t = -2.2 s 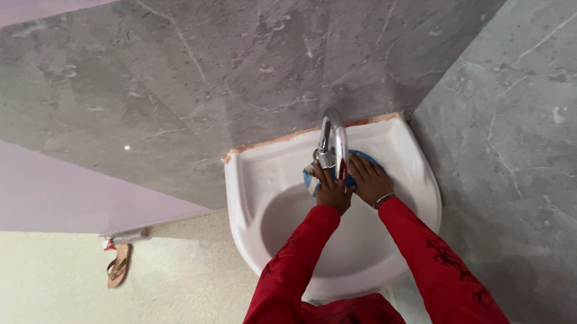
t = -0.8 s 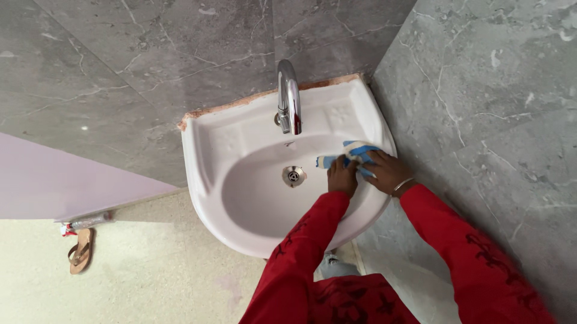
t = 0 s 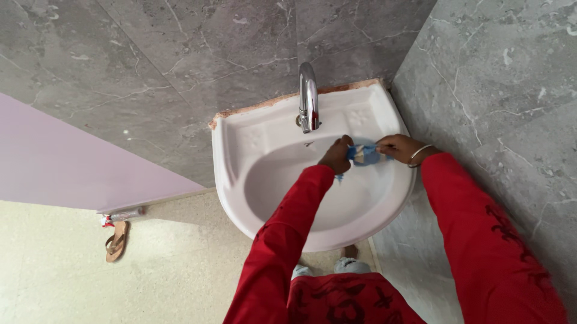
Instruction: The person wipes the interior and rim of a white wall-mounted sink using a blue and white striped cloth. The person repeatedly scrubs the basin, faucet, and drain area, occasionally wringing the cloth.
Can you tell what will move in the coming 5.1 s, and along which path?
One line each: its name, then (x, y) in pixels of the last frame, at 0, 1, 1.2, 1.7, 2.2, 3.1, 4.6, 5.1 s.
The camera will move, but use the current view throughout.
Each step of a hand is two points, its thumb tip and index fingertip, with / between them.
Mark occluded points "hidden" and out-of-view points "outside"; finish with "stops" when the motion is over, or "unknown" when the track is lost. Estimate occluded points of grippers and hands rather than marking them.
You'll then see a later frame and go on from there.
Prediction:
blue and white striped cloth: (362, 155) (360, 159) (361, 208) (348, 221) (290, 225) (259, 158) (347, 206) (351, 164)
left hand: (345, 161)/(350, 145) (334, 172)/(343, 170) (347, 206)/(346, 210) (350, 230)/(340, 234) (279, 235)/(274, 216) (244, 164)/(249, 139) (367, 210)/(360, 197) (383, 160)/(352, 152)
right hand: (377, 151)/(375, 152) (392, 160)/(393, 163) (390, 207)/(384, 203) (345, 221)/(342, 213) (273, 247)/(283, 217) (226, 181)/(251, 154) (351, 223)/(356, 198) (364, 167)/(345, 156)

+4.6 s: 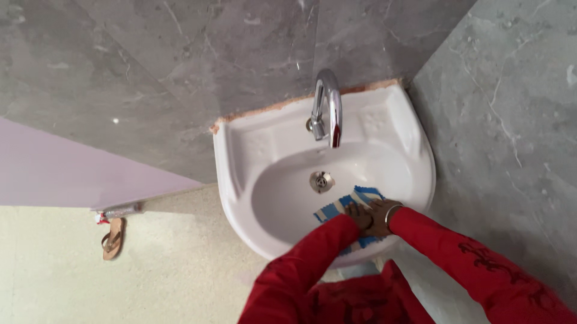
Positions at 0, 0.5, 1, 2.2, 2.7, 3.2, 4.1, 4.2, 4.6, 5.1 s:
blue and white striped cloth: (353, 214) (357, 169) (380, 182) (316, 166) (354, 171) (350, 210) (304, 219) (304, 244) (301, 240) (261, 176)
left hand: (373, 217)/(366, 202) (391, 164)/(358, 155) (401, 196)/(391, 173) (322, 192)/(339, 170) (363, 183)/(372, 163) (356, 231)/(362, 217) (271, 241)/(294, 235) (275, 261)/(282, 248) (291, 248)/(288, 239) (252, 185)/(256, 166)
right hand: (360, 237)/(363, 208) (372, 174)/(352, 162) (393, 207)/(392, 168) (287, 170)/(314, 157) (362, 193)/(367, 178) (367, 229)/(368, 226) (319, 238)/(318, 239) (313, 233)/(310, 233) (299, 256)/(298, 234) (250, 196)/(262, 174)

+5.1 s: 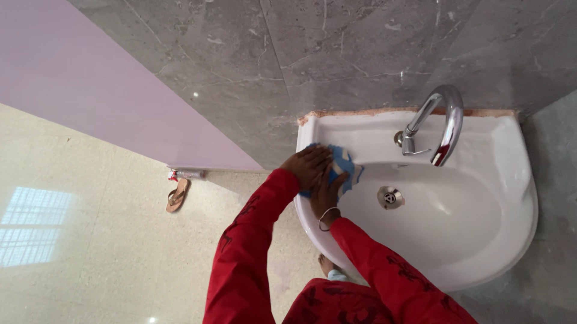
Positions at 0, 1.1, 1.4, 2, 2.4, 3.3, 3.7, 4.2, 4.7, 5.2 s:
blue and white striped cloth: (332, 168) (461, 152) (464, 145) (473, 184) (437, 243) (328, 197) (327, 175) (349, 145) (403, 155) (465, 156)
left hand: (323, 174)/(331, 157) (451, 188)/(446, 156) (465, 163)/(464, 136) (475, 198)/(468, 176) (430, 274)/(429, 253) (315, 207)/(329, 186) (316, 190)/(325, 167) (359, 153)/(344, 132) (424, 178)/(406, 155) (471, 166)/(469, 150)
right hand: (315, 184)/(332, 167) (444, 178)/(454, 151) (457, 163)/(467, 135) (471, 213)/(474, 172) (424, 278)/(439, 246) (300, 215)/(328, 187) (296, 200)/(321, 168) (351, 161)/(351, 134) (421, 180)/(429, 150) (486, 197)/(483, 159)

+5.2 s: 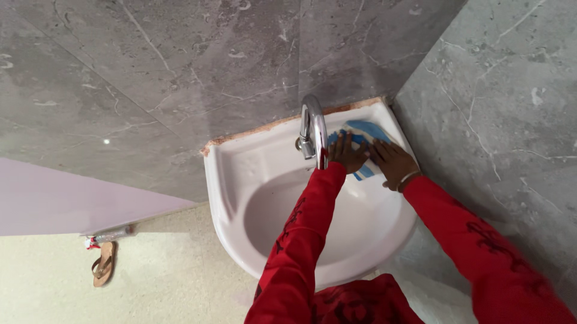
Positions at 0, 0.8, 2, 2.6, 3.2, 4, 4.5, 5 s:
blue and white striped cloth: (361, 148) (392, 202) (349, 247) (339, 253) (258, 209) (267, 175) (311, 164) (356, 154)
left hand: (369, 155)/(364, 140) (389, 206)/(391, 198) (334, 233)/(333, 238) (328, 289)/(327, 262) (250, 229)/(266, 198) (269, 209)/(283, 174) (308, 176)/(309, 159) (350, 167)/(353, 147)
right hand: (386, 179)/(373, 147) (397, 212)/(392, 204) (370, 239)/(366, 233) (350, 287)/(335, 246) (235, 247)/(244, 210) (266, 192)/(284, 171) (309, 177)/(327, 150) (369, 182)/(365, 135)

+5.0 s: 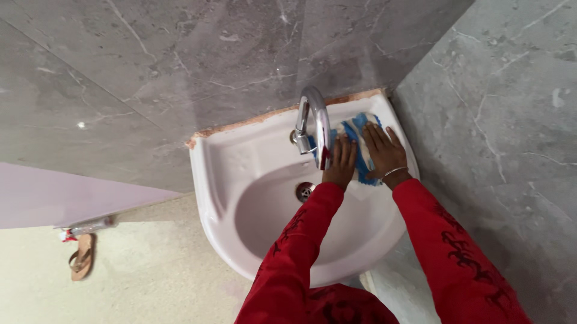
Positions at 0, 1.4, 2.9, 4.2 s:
blue and white striped cloth: (356, 148) (339, 249) (327, 259) (323, 261)
left hand: (349, 161)/(353, 140) (332, 268)/(331, 255) (322, 247)/(317, 254) (336, 274)/(327, 260)
right hand: (369, 178)/(366, 128) (361, 277)/(350, 242) (344, 278)/(332, 240) (344, 282)/(330, 247)

